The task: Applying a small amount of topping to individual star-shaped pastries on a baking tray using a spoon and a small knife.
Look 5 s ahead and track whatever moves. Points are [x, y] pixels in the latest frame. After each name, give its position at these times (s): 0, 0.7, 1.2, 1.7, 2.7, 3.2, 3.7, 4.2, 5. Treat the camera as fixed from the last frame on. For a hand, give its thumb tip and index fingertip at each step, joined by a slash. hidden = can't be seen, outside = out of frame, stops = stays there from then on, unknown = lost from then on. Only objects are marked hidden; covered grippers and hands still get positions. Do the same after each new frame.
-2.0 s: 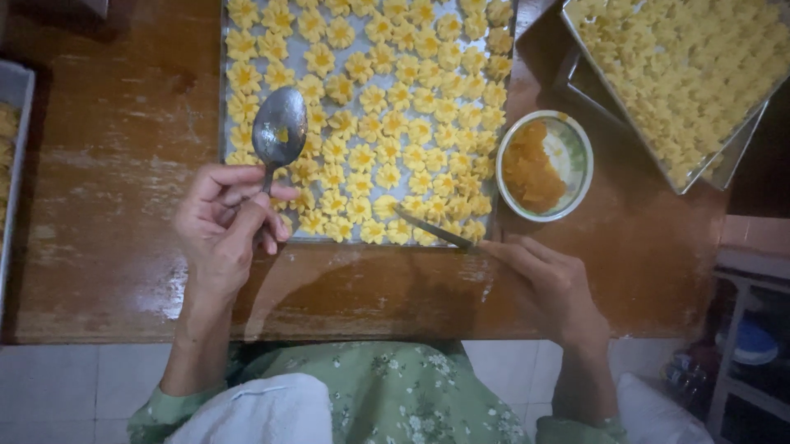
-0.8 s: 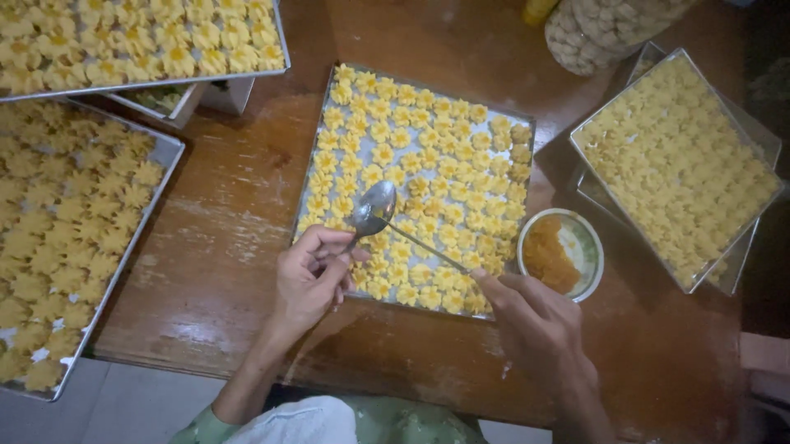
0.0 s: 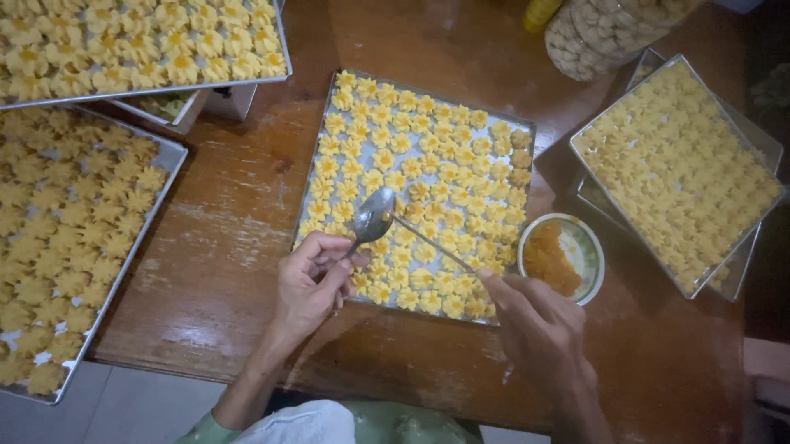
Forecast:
metal spoon: [369, 226] [373, 226] [373, 225] [374, 229] [383, 236] [372, 226] [371, 227] [373, 233] [362, 236]
small metal knife: [460, 263] [458, 268] [463, 262] [469, 256] [443, 270] [464, 273] [464, 268] [468, 275] [489, 306]
left hand: [348, 260]/[349, 250] [349, 259]/[353, 248] [349, 260]/[353, 249] [349, 261]/[354, 253] [366, 273]/[368, 259] [353, 263]/[356, 250] [354, 263]/[353, 254] [354, 268]/[355, 258] [342, 276]/[342, 255]
right hand: [500, 291]/[485, 277] [498, 290]/[478, 284] [503, 287]/[483, 278] [510, 275]/[489, 269] [474, 297]/[465, 279] [500, 304]/[490, 295] [502, 289]/[485, 281] [506, 295]/[481, 293] [527, 331]/[511, 319]

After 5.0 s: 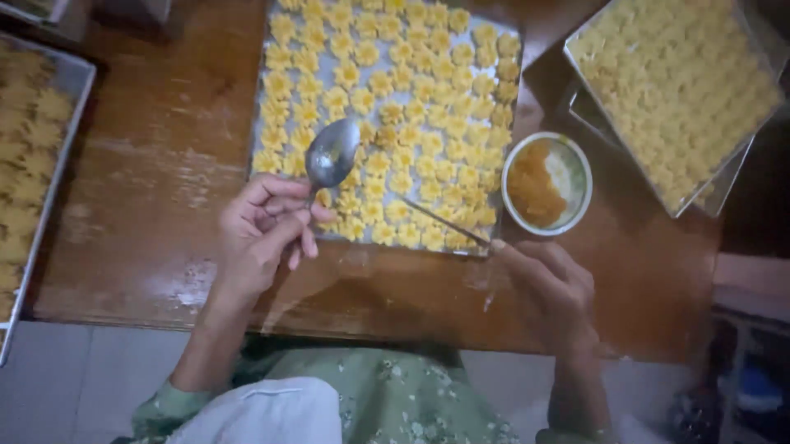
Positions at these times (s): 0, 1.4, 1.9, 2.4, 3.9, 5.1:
metal spoon: [326, 166] [342, 174] [342, 169] [329, 120] [286, 64] [316, 84]
small metal knife: [472, 237] [476, 277] [502, 271] [611, 176] [488, 90] [411, 97]
left hand: [306, 213]/[304, 189] [320, 216]/[320, 194] [320, 212]/[320, 190] [312, 163]/[309, 153] [275, 117]/[269, 91] [290, 134]/[297, 111]
right hand: [511, 261]/[495, 250] [506, 293]/[490, 283] [538, 290]/[528, 277] [617, 219]/[623, 195] [510, 132]/[510, 85] [451, 124]/[435, 103]

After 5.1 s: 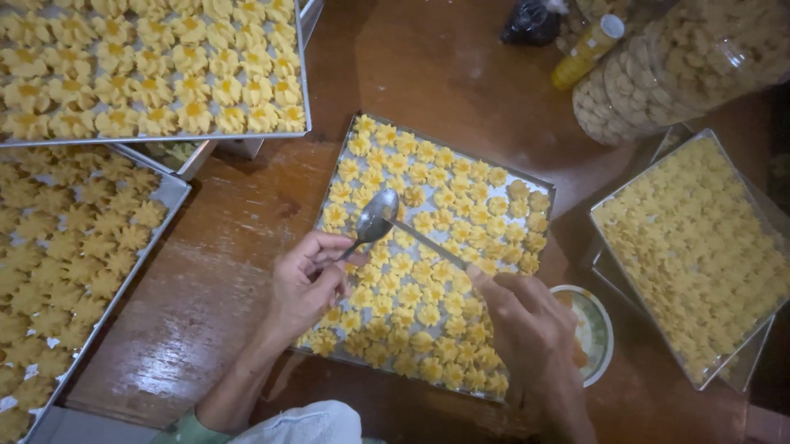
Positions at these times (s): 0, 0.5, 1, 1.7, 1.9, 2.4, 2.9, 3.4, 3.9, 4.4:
metal spoon: [372, 227] [371, 234] [360, 236] [355, 242] [354, 243] [374, 241] [418, 273] [416, 285] [386, 270] [376, 256]
small metal knife: [454, 259] [463, 255] [457, 259] [469, 254] [467, 255] [504, 256] [425, 288] [391, 285] [350, 271] [343, 258]
small bowl of orange topping: [569, 335] [569, 335] [569, 335] [569, 335] [569, 335] [569, 335] [569, 335] [569, 335] [564, 335] [570, 369]
left hand: [341, 264]/[351, 248] [342, 268]/[351, 250] [338, 271]/[342, 255] [332, 273]/[335, 260] [332, 272]/[337, 261] [351, 273]/[358, 262] [392, 310]/[376, 302] [399, 315]/[387, 315] [366, 300]/[365, 293] [361, 285]/[357, 280]
right hand: [487, 286]/[476, 274] [500, 280]/[482, 268] [501, 284]/[481, 272] [504, 283]/[492, 267] [506, 287]/[490, 267] [540, 283]/[530, 276] [446, 339]/[432, 328] [401, 366]/[430, 346] [543, 286]/[547, 283] [554, 318]/[571, 325]

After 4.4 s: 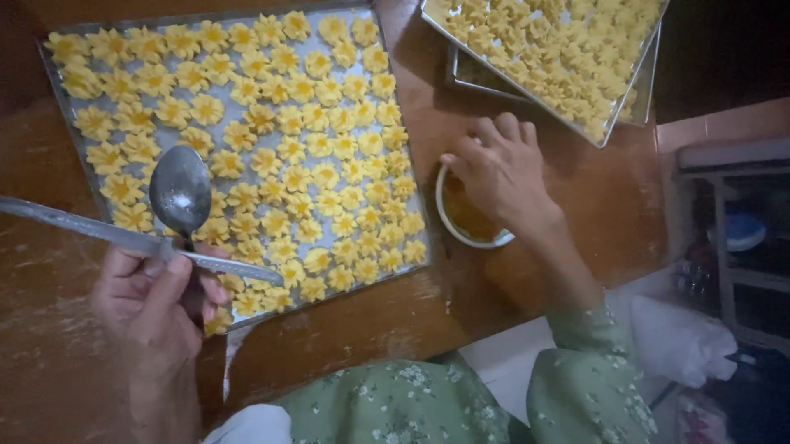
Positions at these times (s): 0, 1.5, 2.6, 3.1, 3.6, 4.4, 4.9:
metal spoon: [183, 212] [163, 202] [150, 211] [155, 208] [150, 209] [168, 208] [161, 208]
small metal knife: [133, 241] [117, 235] [96, 244] [101, 242] [99, 242] [119, 240] [107, 238]
yellow star-shaped pastry: [325, 175] [325, 175] [301, 151] [418, 192] [411, 191] hidden hidden
left hand: [182, 255]/[181, 250] [163, 248]/[153, 248] [151, 256]/[141, 255] [156, 254]/[152, 252] [156, 254]/[148, 259] [169, 250]/[160, 254] [164, 252]/[157, 248]
right hand: [443, 158]/[463, 155] [379, 154]/[376, 128] [304, 159]/[297, 138] [419, 205]/[422, 182] [414, 191]/[422, 184] [411, 176]/[406, 165] [421, 172]/[395, 157]

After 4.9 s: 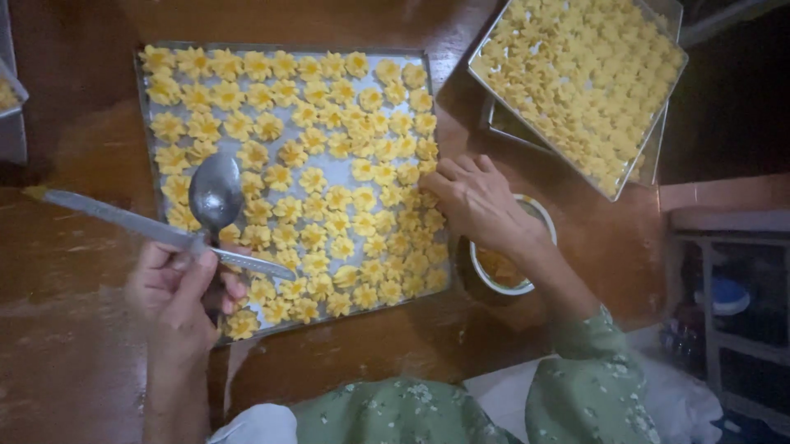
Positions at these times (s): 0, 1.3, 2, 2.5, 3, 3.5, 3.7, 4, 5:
right hand: [448, 205]/[426, 188] [341, 184]/[332, 155] [370, 187]/[367, 166] [368, 187]/[357, 166] [458, 203]/[438, 187] [411, 156]/[401, 138] [370, 145]/[368, 113] [364, 138]/[360, 115] [420, 129]/[402, 121]

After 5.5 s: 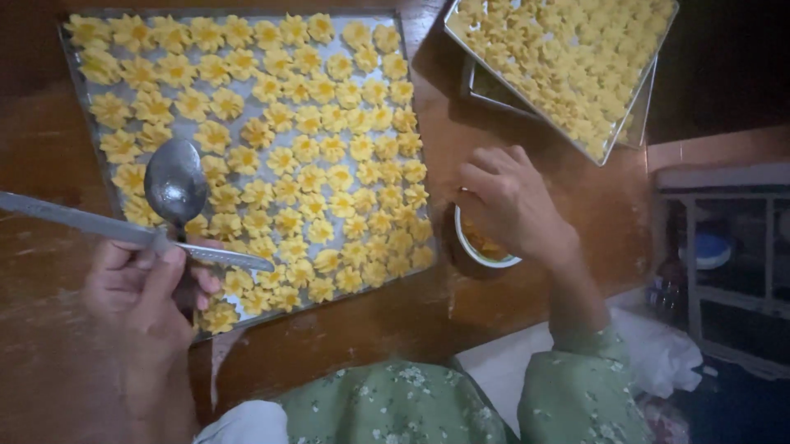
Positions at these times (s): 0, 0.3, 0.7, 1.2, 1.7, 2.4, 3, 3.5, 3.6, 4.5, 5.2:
small metal knife: [127, 232] [129, 233] [136, 236] [121, 235] [118, 230] [114, 228] [111, 233] [110, 234] [108, 235] [112, 234] [116, 236]
left hand: [175, 245]/[173, 246] [180, 249]/[172, 247] [177, 247]/[168, 247] [174, 250]/[170, 245] [177, 245]/[168, 249] [172, 246]/[160, 246] [167, 250]/[158, 249] [172, 250]/[160, 261] [170, 250]/[164, 250] stops
right hand: [455, 186]/[467, 194] [438, 215]/[454, 219] [500, 212]/[507, 225] [467, 184]/[455, 177] [407, 149]/[400, 142] [398, 152]/[403, 133] [348, 186]/[341, 181] [361, 171]/[337, 178] [364, 177]/[339, 177] [366, 142]/[352, 120] [365, 171]/[337, 169]

